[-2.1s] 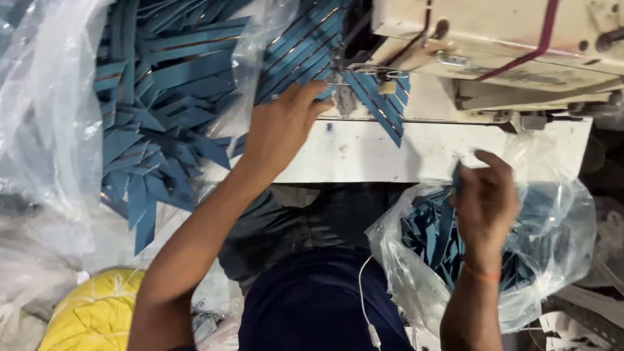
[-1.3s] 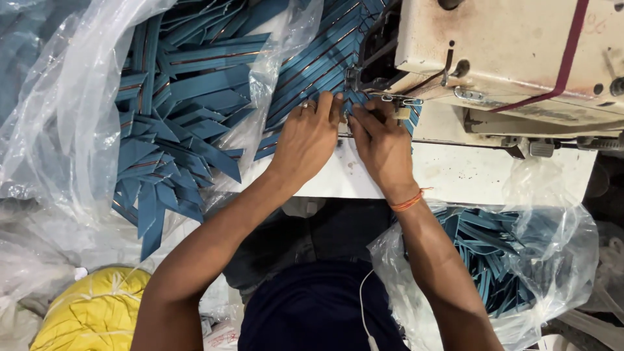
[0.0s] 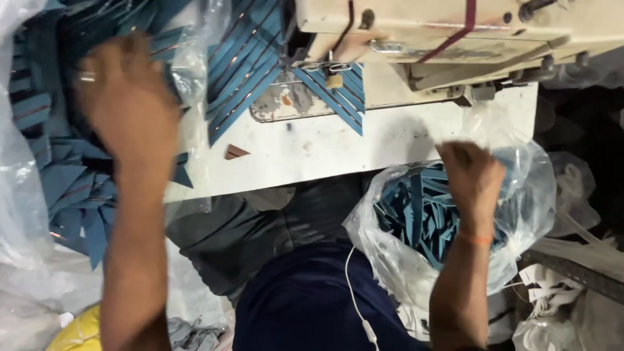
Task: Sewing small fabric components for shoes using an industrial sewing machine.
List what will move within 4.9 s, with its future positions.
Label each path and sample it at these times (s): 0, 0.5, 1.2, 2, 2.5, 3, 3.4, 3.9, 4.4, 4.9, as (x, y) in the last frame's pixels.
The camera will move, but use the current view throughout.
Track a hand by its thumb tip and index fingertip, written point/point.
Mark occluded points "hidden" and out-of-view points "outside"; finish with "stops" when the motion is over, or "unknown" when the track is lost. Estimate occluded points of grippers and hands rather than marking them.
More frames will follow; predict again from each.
chain of sewn blue strips: (255, 54) (255, 54) (255, 54) (257, 32) (264, 22) (260, 45) stops
blue strip with copper stripe: hidden (240, 69) (246, 114) (246, 96) (242, 89) (254, 108) (254, 108) (254, 108) (254, 108) hidden
short blue strip: hidden (453, 177) (332, 93) (330, 85) (334, 94) (338, 102) (338, 102) (338, 102) hidden hidden
blue strip with copper stripe: hidden hidden hidden hidden hidden hidden hidden (170, 60) (149, 22) (247, 113)
short blue strip: hidden hidden hidden hidden hidden hidden hidden (383, 163) (325, 112) (327, 94)
left hand: (152, 82)/(143, 54) (214, 97)/(218, 73) (293, 123)/(292, 87) (284, 98)/(286, 67) (286, 90)/(280, 61) (182, 71)/(169, 58) (167, 66)/(153, 48) (178, 74)/(163, 67) (147, 59)/(134, 44) (283, 109)/(283, 81)
right hand: (441, 150)/(448, 147) (448, 182)/(448, 169) (317, 111)/(315, 90) (309, 97)/(309, 75) (318, 88)/(320, 74) (412, 188)/(416, 173) (413, 223)/(405, 206) (388, 165)/(384, 144) (334, 127)/(326, 104) (318, 115)/(313, 95)

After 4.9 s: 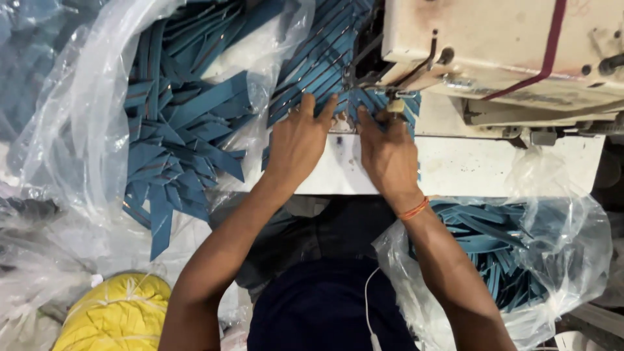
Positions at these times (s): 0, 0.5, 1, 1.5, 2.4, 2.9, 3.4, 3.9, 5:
chain of sewn blue strips: (322, 57) (322, 52) (320, 49) (317, 47) (323, 61) (323, 61) (323, 61) (321, 55) (320, 73)
blue strip with copper stripe: (293, 122) (283, 125) (284, 124) (292, 124) (311, 124) hidden hidden hidden hidden
short blue strip: (375, 115) (369, 105) hidden hidden (388, 129) hidden hidden hidden hidden
blue strip with copper stripe: hidden hidden hidden hidden (295, 99) (264, 150) (282, 146) (285, 141) (300, 126)
short blue strip: hidden hidden hidden hidden (416, 134) (368, 121) (367, 118) (370, 112) (380, 128)
left hand: (328, 123)/(332, 96) (319, 121)/(329, 92) (326, 104)/(327, 78) (314, 97)/(317, 80) (283, 104)/(282, 88) (320, 125)/(327, 103) (331, 127)/(326, 108) (331, 117)/(330, 88) (215, 119)/(207, 103)
right hand: (362, 133)/(360, 113) (357, 122)/(354, 98) (359, 113)/(354, 94) (377, 120)/(378, 109) (443, 161)/(434, 139) (373, 143)/(370, 120) (361, 136)/(359, 114) (362, 127)/(360, 107) (447, 222)/(450, 211)

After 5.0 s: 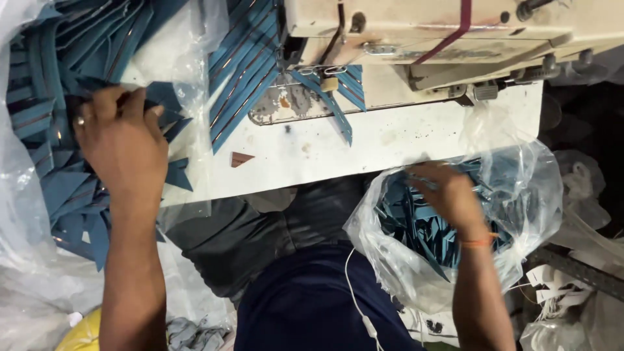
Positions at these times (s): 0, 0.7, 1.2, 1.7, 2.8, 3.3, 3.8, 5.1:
chain of sewn blue strips: (252, 59) (252, 59) (252, 59) (248, 42) (258, 51) (258, 51) (258, 51) (258, 33)
blue strip with copper stripe: (107, 88) (134, 104) (220, 136) (229, 137) (252, 110) (252, 110) hidden hidden
short blue strip: hidden hidden (310, 92) (314, 88) (334, 102) (334, 102) (334, 102) hidden
blue strip with copper stripe: hidden hidden hidden hidden hidden (167, 78) (232, 122) (229, 132)
short blue strip: hidden hidden hidden hidden hidden (416, 197) (368, 153) (305, 78)
left hand: (154, 121)/(142, 106) (176, 120)/(164, 115) (276, 89)/(275, 84) (274, 107)/(271, 80) (209, 87)/(205, 85) (165, 94)/(152, 91) (250, 129)/(262, 88) (272, 100)/(273, 74)
right hand: (411, 184)/(413, 173) (374, 154)/(365, 141) (306, 106)/(303, 85) (300, 104)/(298, 83) (382, 128)/(386, 116) (415, 196)/(421, 186) (380, 138)/(370, 109) (312, 98)/(296, 78)

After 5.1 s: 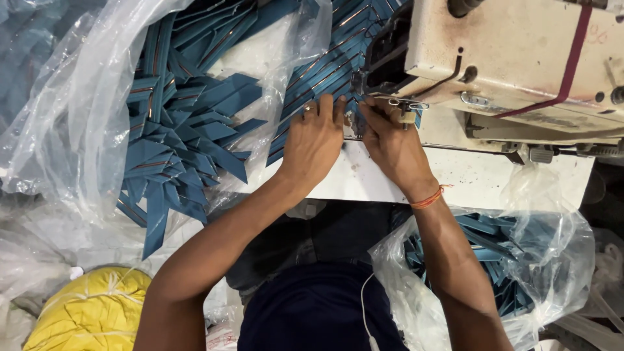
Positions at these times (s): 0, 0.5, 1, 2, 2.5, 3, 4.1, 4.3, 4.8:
chain of sewn blue strips: (336, 57) (337, 47) (333, 68) (333, 68) (333, 68) (336, 59) (337, 77) stops
blue strip with copper stripe: (283, 141) (286, 135) (304, 122) hidden hidden hidden hidden hidden hidden
short blue strip: (369, 107) (369, 102) (389, 133) hidden hidden hidden hidden hidden hidden
blue strip with copper stripe: hidden hidden hidden (263, 164) (284, 146) (283, 139) (308, 126) (308, 126) hidden
short blue strip: hidden hidden hidden (389, 141) (384, 129) (385, 124) (383, 132) (383, 132) hidden
blue strip with copper stripe: hidden hidden hidden hidden hidden hidden (233, 86) (234, 104) (270, 150)
short blue strip: hidden hidden hidden hidden hidden hidden hidden (465, 231) (412, 162)
left hand: (331, 121)/(339, 97) (330, 112)/(335, 86) (260, 99)/(255, 84) (338, 133)/(345, 117) (333, 126)/(340, 101) (333, 116)/(340, 94) (223, 111)/(218, 96) (233, 108)/(221, 98) (327, 134)/(348, 113)
right hand: (371, 129)/(361, 107) (371, 112)/(373, 110) (444, 156)/(453, 148) (393, 164)/(400, 145) (360, 127)/(365, 107) (360, 120)/(364, 101) (443, 233)/(447, 220) (453, 227)/(451, 222) (405, 160)/(408, 139)

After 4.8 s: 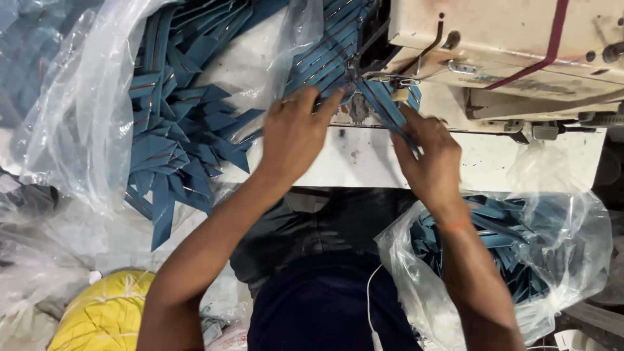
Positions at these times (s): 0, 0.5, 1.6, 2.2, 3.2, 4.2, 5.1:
chain of sewn blue strips: (327, 51) (327, 51) (336, 26) (334, 56) (334, 56) (326, 43) (335, 26)
blue strip with copper stripe: (265, 132) (285, 142) (292, 117) hidden hidden hidden hidden
short blue strip: (398, 122) (385, 117) hidden (395, 114) (395, 114) hidden hidden
blue strip with copper stripe: hidden hidden hidden (233, 107) (265, 146) (277, 131) (287, 114)
short blue strip: hidden hidden hidden hidden (393, 144) (370, 102) (367, 95)
left hand: (321, 114)/(339, 92) (331, 118)/(335, 85) (336, 88)/(339, 59) (249, 123)/(245, 114) (331, 111)/(332, 101) (327, 108)/(331, 86) (336, 95)/(331, 74)
right hand: (400, 136)/(401, 115) (364, 125)/(355, 101) (369, 95)/(363, 85) (494, 204)/(497, 193) (405, 159)/(404, 136) (357, 110)/(354, 90) (362, 110)/(363, 86)

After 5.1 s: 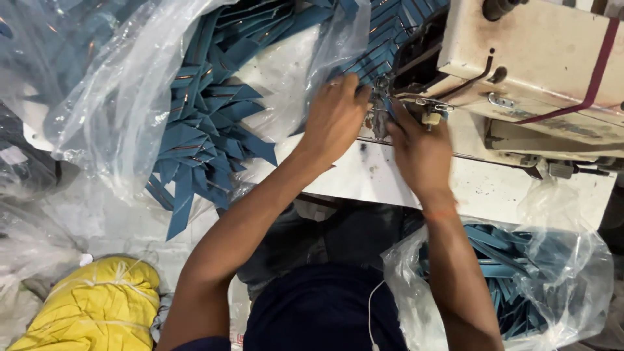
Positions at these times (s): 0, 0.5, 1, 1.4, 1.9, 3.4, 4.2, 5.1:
chain of sewn blue strips: (380, 44) (370, 71) (370, 71) (370, 71) (370, 71) (377, 50) (371, 74) (371, 74)
blue strip with copper stripe: (316, 121) (325, 111) hidden hidden hidden hidden hidden hidden
short blue strip: (395, 112) (405, 137) (405, 137) hidden hidden hidden hidden hidden
blue strip with copper stripe: hidden (224, 20) (308, 132) (296, 146) (303, 141) (309, 126) (318, 114) hidden
short blue strip: hidden hidden (475, 231) (388, 134) (392, 122) (398, 113) (402, 137) hidden
blue strip with copper stripe: hidden hidden hidden hidden hidden hidden (235, 103) (295, 148)
short blue strip: hidden hidden hidden hidden hidden hidden (482, 241) (394, 128)
left hand: (366, 108)/(364, 87) (226, 59)/(224, 58) (345, 136)/(345, 125) (363, 129)/(357, 111) (357, 123)/(362, 100) (356, 112)/(368, 85) (224, 110)/(231, 106) (358, 132)/(357, 111)
right hand: (391, 127)/(396, 104) (470, 261)/(472, 254) (485, 241)/(484, 232) (382, 143)/(390, 125) (386, 137)/(388, 117) (389, 123)/(386, 107) (498, 253)/(501, 243) (401, 142)/(398, 126)

